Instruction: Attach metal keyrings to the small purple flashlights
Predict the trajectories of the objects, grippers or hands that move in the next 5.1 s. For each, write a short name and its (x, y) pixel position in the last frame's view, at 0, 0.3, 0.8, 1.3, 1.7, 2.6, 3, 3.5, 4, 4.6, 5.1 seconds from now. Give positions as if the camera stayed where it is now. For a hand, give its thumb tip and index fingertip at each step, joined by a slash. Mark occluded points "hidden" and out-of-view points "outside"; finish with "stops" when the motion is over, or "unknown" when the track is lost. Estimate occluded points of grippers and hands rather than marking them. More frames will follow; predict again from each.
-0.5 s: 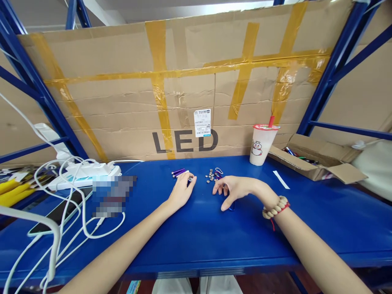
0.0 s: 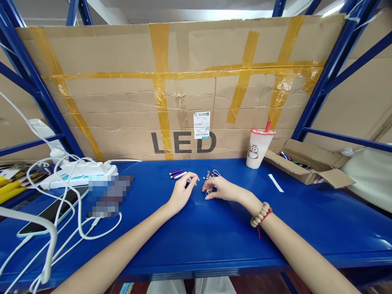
small purple-blue flashlight: (188, 181) (189, 182) (192, 184) (196, 186) (192, 184) (188, 180) (188, 178) (187, 179) (189, 183) stops
blue metal carabiner keyring: (209, 191) (208, 190) (204, 181) (206, 179) (201, 177) (199, 179) (197, 177) (199, 178) (200, 181) stops
left hand: (197, 177)/(199, 182) (197, 177)/(198, 183) (201, 179)/(205, 180) (207, 186)/(208, 186) (203, 180)/(205, 185) (198, 175)/(199, 177) (198, 177)/(199, 174) (197, 175)/(196, 182) (199, 180)/(197, 189) unknown
right hand: (205, 200)/(202, 192) (208, 197)/(207, 194) (201, 184)/(199, 175) (203, 173)/(203, 168) (202, 175)/(200, 173) (202, 180)/(200, 180) (203, 178)/(200, 177) (201, 180)/(200, 178) (199, 186)/(195, 181) (202, 180)/(196, 173) (200, 186)/(198, 187)

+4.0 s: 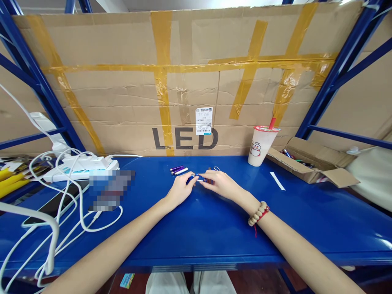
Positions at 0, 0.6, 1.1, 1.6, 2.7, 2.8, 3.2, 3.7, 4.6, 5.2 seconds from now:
blue metal carabiner keyring: (201, 177) (201, 177) (203, 178) (203, 177) (204, 167) (206, 168) (212, 184) (215, 193) stops
right hand: (200, 182)/(195, 178) (203, 176)/(197, 169) (200, 182)/(199, 183) (200, 179)/(199, 185) (206, 168)/(201, 170) (207, 169)/(203, 172) (209, 179)/(212, 188) (207, 181)/(206, 180) (199, 178)/(199, 179) (198, 180)/(200, 181)

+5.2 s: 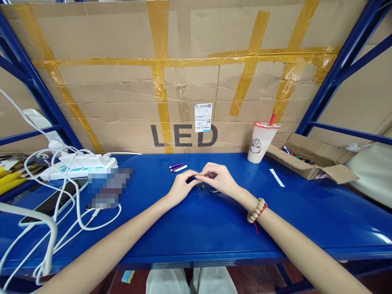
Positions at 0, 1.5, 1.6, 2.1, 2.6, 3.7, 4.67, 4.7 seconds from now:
left hand: (202, 179)/(203, 178) (197, 171)/(199, 176) (197, 171)/(199, 176) (198, 170)/(199, 177) (198, 170)/(200, 177) (195, 169)/(195, 179) (198, 174)/(193, 179) (198, 174)/(193, 179)
right hand: (197, 177)/(199, 179) (202, 177)/(203, 178) (201, 179)/(204, 181) (200, 189)/(204, 187) (201, 186)/(204, 184) (205, 169)/(202, 169) stops

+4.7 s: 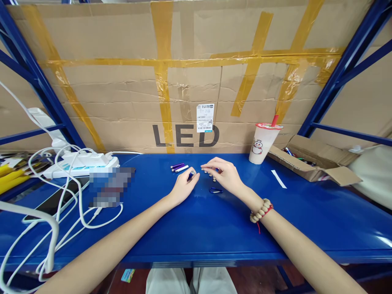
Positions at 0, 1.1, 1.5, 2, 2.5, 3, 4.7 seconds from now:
small purple-blue flashlight: (190, 176) (181, 170) (194, 178) (192, 176) (193, 178) (192, 176) hidden
small silver metal ring: hidden hidden (208, 177) (204, 171) (196, 177) hidden hidden
left hand: (200, 174)/(194, 179) (188, 169)/(185, 169) (199, 179)/(195, 182) (197, 177)/(194, 180) (197, 179)/(197, 181) (198, 176)/(194, 178) unknown
right hand: (205, 168)/(201, 167) (214, 180)/(213, 181) (212, 181)/(208, 180) (206, 170)/(203, 171) (199, 177)/(196, 177) (203, 181)/(206, 182) (201, 178)/(198, 180)

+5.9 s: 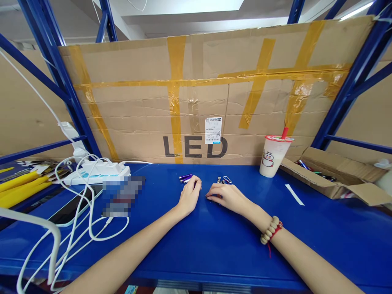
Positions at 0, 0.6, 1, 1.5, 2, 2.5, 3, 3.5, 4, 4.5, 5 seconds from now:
small purple-blue flashlight: hidden (197, 185) (201, 187) (201, 186) (200, 187) (200, 188) (202, 188) (206, 190) (202, 186) (203, 185) (208, 192)
small silver metal ring: hidden hidden hidden hidden hidden (208, 185) (209, 185) (212, 186) (210, 182) (210, 181) (213, 191)
left hand: (200, 180)/(201, 188) (203, 181)/(205, 184) (207, 186)/(205, 185) (206, 184)/(206, 186) (205, 185)/(204, 185) (210, 187)/(206, 185) (211, 188)/(209, 186) (212, 191)/(210, 193) (209, 185)/(209, 186) (209, 185)/(210, 184) (211, 192)/(213, 195)
right hand: (209, 197)/(205, 198) (208, 199)/(208, 200) (209, 194)/(209, 196) (208, 192)/(207, 194) (208, 192)/(208, 194) (210, 184)/(211, 186) (211, 184)/(212, 185) (212, 184)/(215, 186) (211, 180)/(210, 182) (212, 182)/(210, 182) (212, 191)/(215, 194)

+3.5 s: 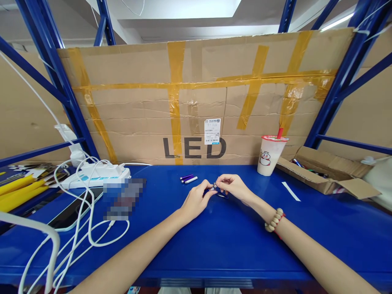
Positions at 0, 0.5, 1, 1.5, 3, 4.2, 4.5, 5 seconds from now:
left hand: (215, 190)/(213, 192) (211, 185)/(211, 185) (211, 185)/(212, 184) (214, 192)/(215, 194) (211, 187)/(214, 187) (213, 190)/(212, 193) (214, 190)/(216, 188) (212, 187)/(216, 188)

